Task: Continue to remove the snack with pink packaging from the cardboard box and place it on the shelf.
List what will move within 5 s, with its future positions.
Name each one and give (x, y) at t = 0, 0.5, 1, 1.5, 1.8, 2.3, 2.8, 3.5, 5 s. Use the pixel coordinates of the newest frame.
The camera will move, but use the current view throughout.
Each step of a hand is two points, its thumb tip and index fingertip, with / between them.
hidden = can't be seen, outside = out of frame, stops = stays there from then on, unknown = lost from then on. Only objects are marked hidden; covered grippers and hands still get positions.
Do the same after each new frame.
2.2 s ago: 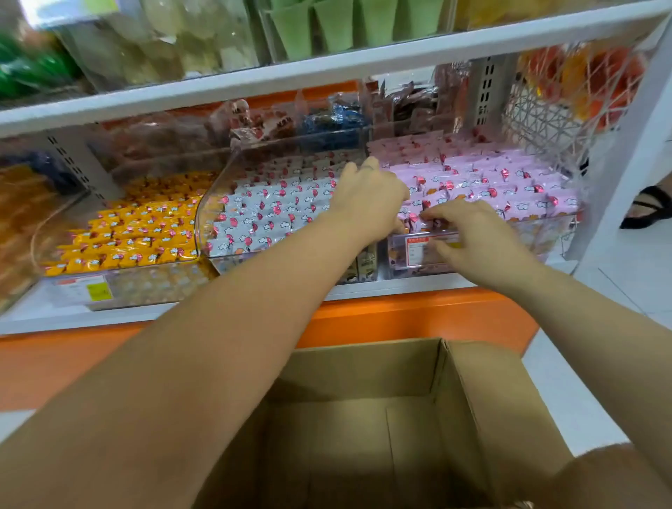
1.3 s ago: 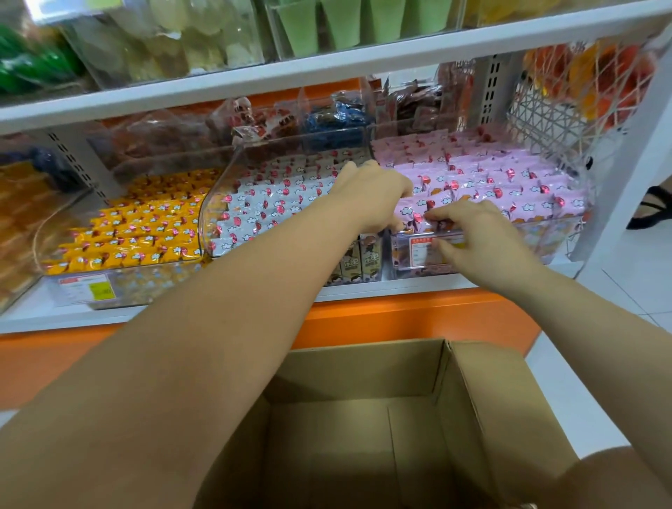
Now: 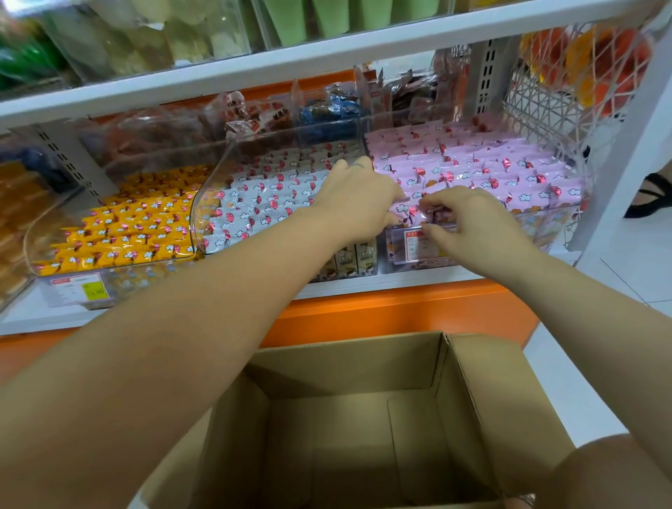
pink snack packet: (403, 213) (395, 174) (374, 163) (367, 172) (366, 176) (382, 163) (407, 182) (428, 209) (423, 199)
left hand: (404, 208)/(405, 187) (403, 152)/(400, 129) (376, 146)/(372, 123) (366, 158)/(364, 129) (364, 161)/(361, 131) (381, 145)/(380, 120) (400, 155)/(394, 136) (432, 197)/(435, 179) (434, 203)/(420, 188)
right hand: (422, 221)/(417, 197) (418, 208)/(415, 195) (404, 196)/(403, 197) (415, 212)/(403, 210) (398, 198)/(397, 198) (424, 170)/(405, 159) (441, 201)/(426, 186) (447, 202)/(436, 204) (443, 183)/(438, 183)

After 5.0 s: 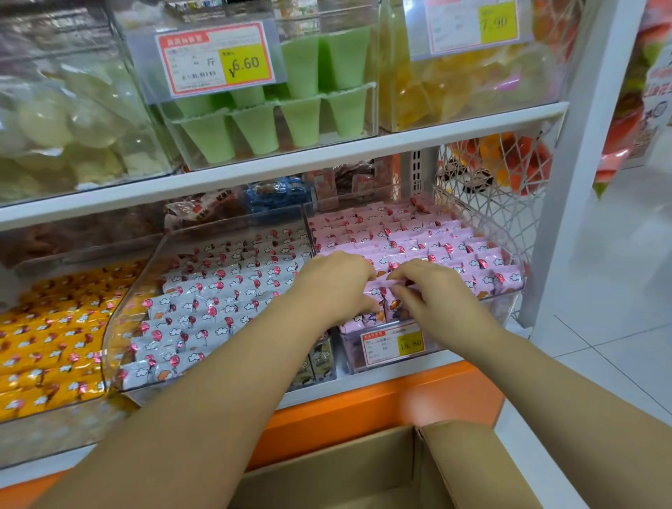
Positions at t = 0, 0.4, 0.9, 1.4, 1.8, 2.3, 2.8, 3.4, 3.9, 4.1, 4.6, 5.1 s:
pink snack packet: (375, 297) (376, 300) (367, 299) (362, 302) (354, 313) (352, 307) (353, 312) hidden hidden hidden hidden hidden
left hand: (387, 301)/(370, 284) (383, 301)/(371, 284) (355, 285)/(349, 294) (352, 288)/(353, 284) (366, 321)/(353, 302) (356, 317)/(358, 284) (363, 326)/(348, 303) (344, 301)/(348, 298) (371, 306)/(379, 268) (409, 335)/(405, 277) (428, 324)/(418, 269) (440, 323)/(428, 273)
right hand: (392, 280)/(387, 278) (391, 283)/(389, 286) (362, 299)/(365, 270) (375, 292)/(378, 261) (373, 314)/(376, 285) (374, 306)/(377, 278) (371, 315)/(375, 287) (367, 308)/(365, 302) (420, 304)/(409, 272) (434, 320)/(430, 293) (452, 317)/(428, 272) (439, 295)/(419, 283)

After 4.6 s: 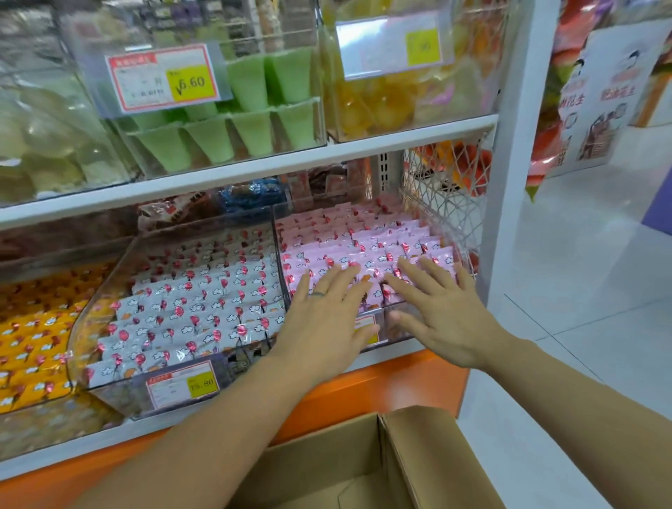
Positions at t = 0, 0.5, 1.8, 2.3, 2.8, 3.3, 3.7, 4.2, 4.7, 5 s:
left hand: (379, 316)/(372, 265) (392, 315)/(383, 269) (364, 285)/(346, 251) (369, 283)/(346, 254) (357, 253)/(338, 236) (351, 244)/(337, 220) (356, 242)/(338, 221) (357, 250)/(338, 219) (358, 253)/(342, 214) (357, 255)/(346, 218)
right hand: (396, 308)/(383, 268) (390, 289)/(377, 278) (362, 274)/(360, 247) (365, 259)/(358, 252) (360, 239)/(355, 232) (357, 236)/(353, 219) (350, 234)/(350, 220) (348, 232)/(349, 216) (346, 223)/(349, 215) (344, 223)/(346, 213)

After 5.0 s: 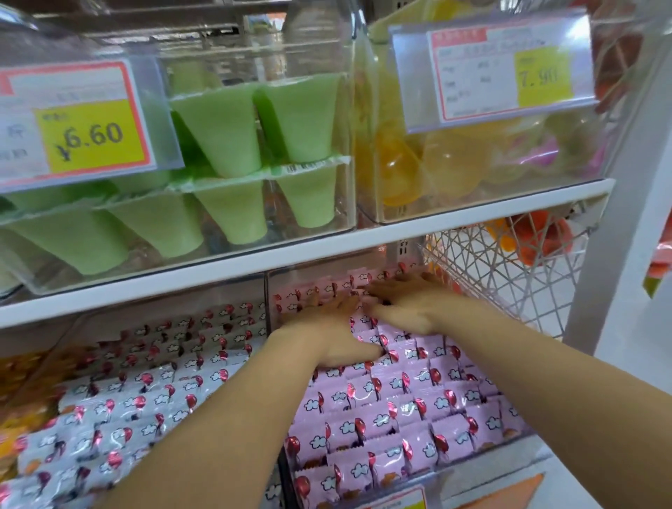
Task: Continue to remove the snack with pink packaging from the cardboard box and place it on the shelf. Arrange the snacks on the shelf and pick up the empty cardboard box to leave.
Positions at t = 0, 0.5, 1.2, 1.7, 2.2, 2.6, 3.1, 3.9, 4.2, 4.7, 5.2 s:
left hand: (381, 350)/(363, 290) (329, 371)/(326, 315) outside outside/(144, 482) outside outside outside outside outside outside outside
right hand: (362, 302)/(361, 283) (344, 426)/(334, 344) outside outside/(161, 504) outside/(163, 456) outside outside outside outside outside outside

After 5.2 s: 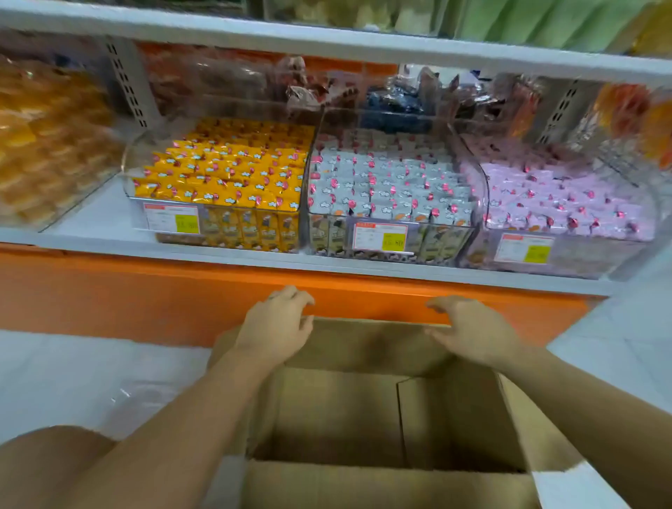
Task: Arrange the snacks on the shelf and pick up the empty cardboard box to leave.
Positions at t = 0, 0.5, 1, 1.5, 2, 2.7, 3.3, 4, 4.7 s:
open brown cardboard box: (373, 415) (393, 434) (502, 434) outside outside outside outside hidden hidden
left hand: (313, 308)/(315, 293) (294, 366)/(281, 356) (363, 371)/(368, 356) (513, 358)/(524, 343) (663, 366)/(655, 332) outside outside unknown
right hand: (422, 329)/(422, 302) (497, 409)/(487, 374) (631, 405)/(617, 403) outside outside outside outside unknown

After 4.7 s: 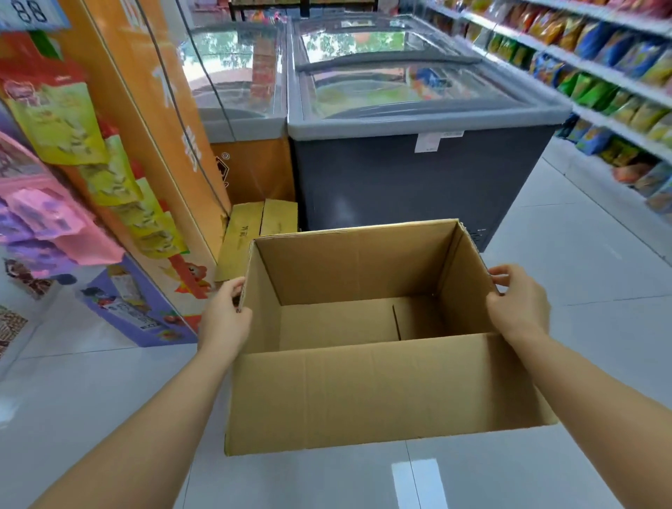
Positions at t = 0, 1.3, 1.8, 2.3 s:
open brown cardboard box: (373, 325) (377, 229) (393, 246) (364, 276)
left hand: (241, 306)/(243, 276) (339, 273)/(331, 265) (386, 293)/(374, 291) (362, 316)/(352, 312)
right hand: (494, 289)/(492, 271) (395, 185)/(384, 186) (384, 207)/(375, 210) (361, 240)/(351, 243)

